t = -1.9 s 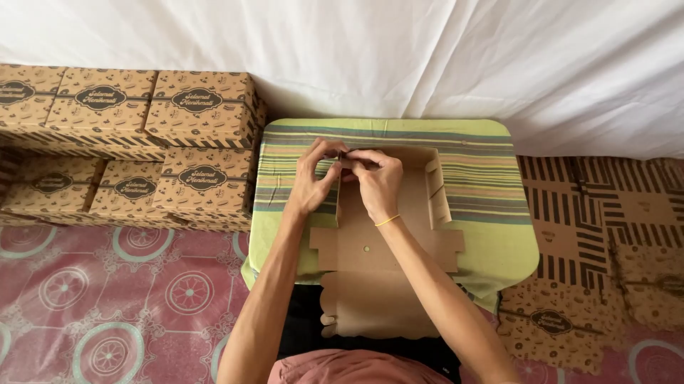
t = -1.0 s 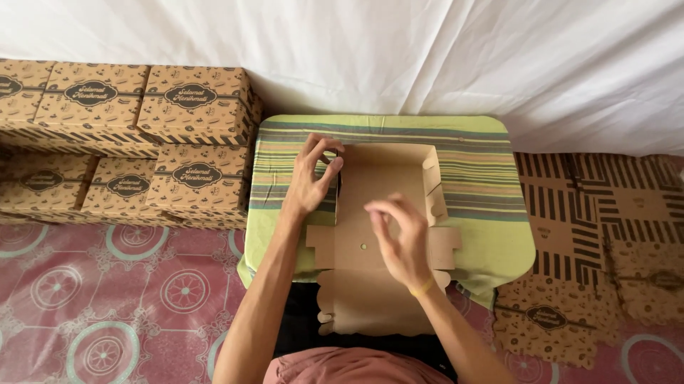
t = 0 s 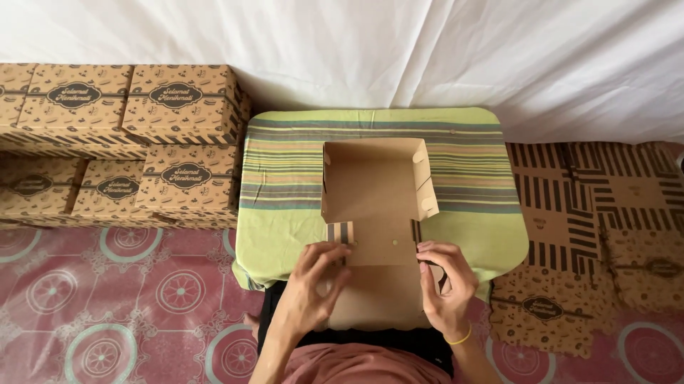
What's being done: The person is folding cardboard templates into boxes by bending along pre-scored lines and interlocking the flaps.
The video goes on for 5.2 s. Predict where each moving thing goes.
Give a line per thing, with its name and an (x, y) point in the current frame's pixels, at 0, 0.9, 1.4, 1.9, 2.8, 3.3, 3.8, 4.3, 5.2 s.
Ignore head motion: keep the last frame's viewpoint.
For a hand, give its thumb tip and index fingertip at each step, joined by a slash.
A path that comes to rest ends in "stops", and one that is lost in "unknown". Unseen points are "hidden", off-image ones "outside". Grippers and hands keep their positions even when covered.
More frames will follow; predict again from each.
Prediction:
brown cardboard box with striped sides and scalloped lid: (376, 233) (378, 229) (378, 208) (331, 157) (331, 187) (332, 188) (333, 187) (333, 188) (339, 183)
left hand: (349, 275)/(350, 253) (325, 219)/(332, 200) (312, 195)/(327, 188) (347, 215)/(337, 219) (389, 201)/(381, 210) (380, 212)/(377, 211) (380, 212)/(380, 211) (382, 212)/(384, 211) (369, 214)/(361, 197)
right hand: (419, 266)/(416, 255) (428, 204)/(435, 190) (429, 179)/(427, 161) (420, 210)/(423, 199) (384, 209)/(381, 203) (395, 215)/(398, 204) (398, 217)/(399, 205) (386, 216)/(397, 207) (389, 217)/(385, 207)

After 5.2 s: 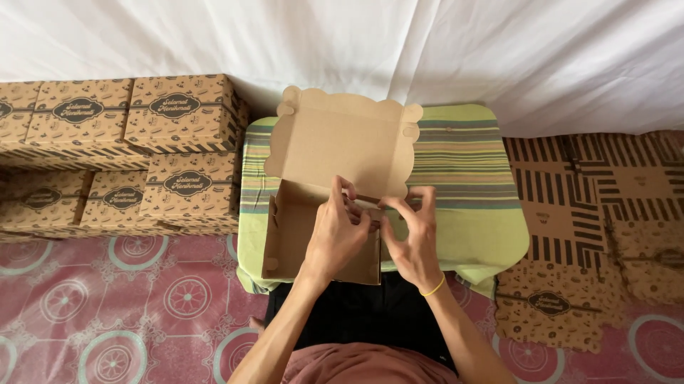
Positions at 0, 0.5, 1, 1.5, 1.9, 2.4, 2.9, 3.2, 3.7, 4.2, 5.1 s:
brown cardboard box with striped sides and scalloped lid: (333, 187) (355, 171) (358, 171) (362, 169) (361, 170) (361, 170) (361, 171) (362, 171) (362, 171) (361, 171) (367, 176)
left hand: (363, 216)/(355, 199) (309, 183)/(298, 175) (295, 213)/(295, 177) (302, 198)/(307, 183) (305, 200)/(306, 185) (307, 198)/(305, 187) (307, 197)/(305, 186) (309, 196)/(307, 186) (308, 197)/(305, 187) (310, 195)/(310, 187) (320, 209)/(310, 220)
right hand: (384, 218)/(379, 209) (398, 192)/(395, 181) (323, 169)/(294, 159) (324, 184)/(307, 191) (323, 182)/(306, 190) (321, 183)/(311, 192) (319, 183)/(310, 192) (319, 185)/(310, 193) (321, 186)/(308, 191) (316, 191)/(313, 193) (327, 197)/(316, 195)

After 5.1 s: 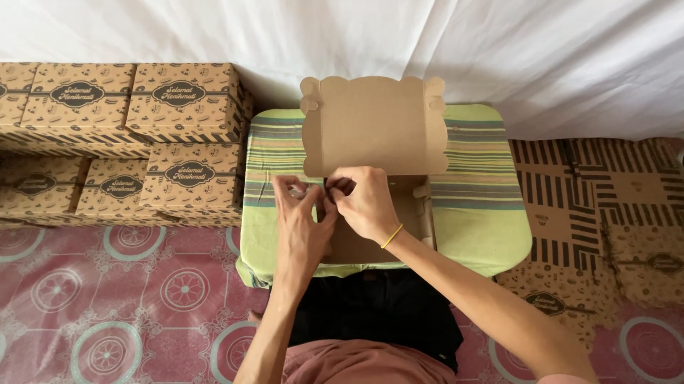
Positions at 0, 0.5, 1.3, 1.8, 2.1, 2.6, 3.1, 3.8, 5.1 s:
brown cardboard box with striped sides and scalloped lid: (376, 171) (376, 171) (350, 158) (343, 165) (348, 141) (363, 154) (367, 155) (367, 155) (370, 146)
left hand: (328, 203)/(318, 213) (326, 192)/(311, 197) (311, 200)/(289, 149) (381, 252)/(363, 207) (328, 213)/(321, 192) (321, 222)/(309, 192) (337, 228)/(340, 204) (330, 242)/(328, 221) (330, 210)/(323, 193)
right hand: (334, 190)/(324, 188) (340, 194)/(325, 185) (329, 260)/(331, 228) (409, 169)/(395, 171) (405, 122)/(408, 124) (433, 165)/(424, 159) (407, 220)/(398, 204) (420, 238)/(427, 221) (333, 218)/(323, 203)

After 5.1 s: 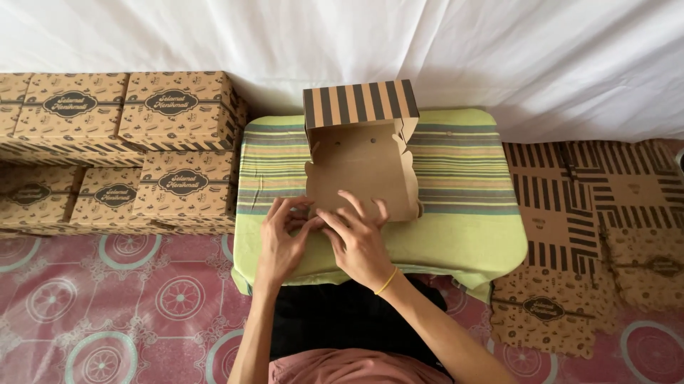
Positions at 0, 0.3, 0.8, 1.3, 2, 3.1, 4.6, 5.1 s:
left hand: (322, 218)/(314, 200) (315, 216)/(310, 196) (315, 217)/(306, 192) (318, 218)/(307, 192) (320, 218)/(305, 188) (316, 219)/(305, 185) (309, 218)/(304, 191) (314, 218)/(311, 194)

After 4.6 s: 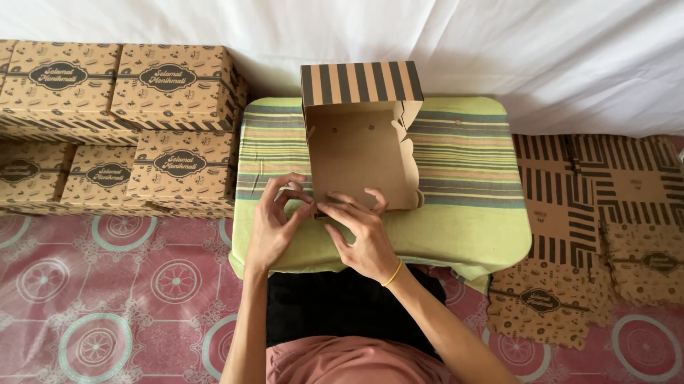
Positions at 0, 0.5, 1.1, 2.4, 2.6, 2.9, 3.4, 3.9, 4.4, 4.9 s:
left hand: (311, 206)/(307, 179) (317, 207)/(313, 182) (325, 215)/(321, 210) (400, 209)/(398, 195) (402, 210)/(401, 195) (401, 209)/(400, 195) (398, 208)/(398, 200) (399, 209)/(397, 200) (399, 210)/(401, 201) (397, 209)/(405, 198)
right hand: (326, 222)/(313, 205) (331, 209)/(320, 189) (332, 212)/(323, 165) (406, 200)/(404, 195) (404, 203)/(404, 197) stops

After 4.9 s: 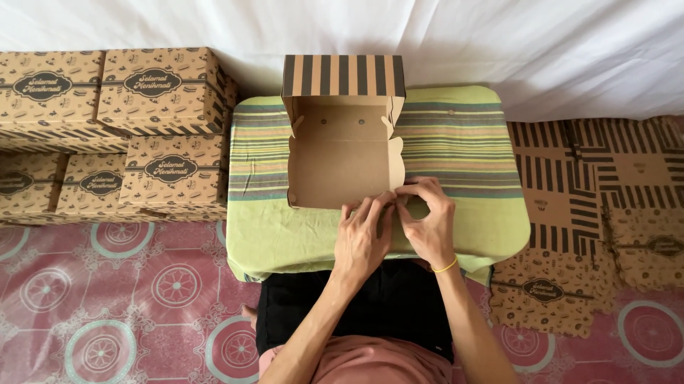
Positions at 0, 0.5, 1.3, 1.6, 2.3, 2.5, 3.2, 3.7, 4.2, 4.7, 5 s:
brown cardboard box with striped sides and scalloped lid: (344, 131) (344, 131) (342, 132) (342, 134) (355, 132) (354, 134) (386, 120) (369, 107) (359, 130) (365, 140) (365, 139)
left hand: (391, 206)/(398, 194) (388, 208)/(399, 192) (378, 203)/(391, 159) (375, 196)/(386, 154) (309, 201)/(317, 200) (318, 199)/(320, 218) (287, 160)/(274, 134) (326, 168)/(279, 126) (325, 171)/(290, 130) (337, 182)/(299, 126) (341, 193)/(309, 129)
right hand: (395, 203)/(394, 194) (395, 202)/(397, 194) (387, 201)/(390, 196) (387, 200)/(387, 202) (414, 188)/(409, 188) (414, 191)/(434, 156) (465, 111)/(473, 94) (418, 98)/(403, 59) (416, 127)/(395, 77) (429, 125)/(413, 90) (430, 112)/(416, 80)

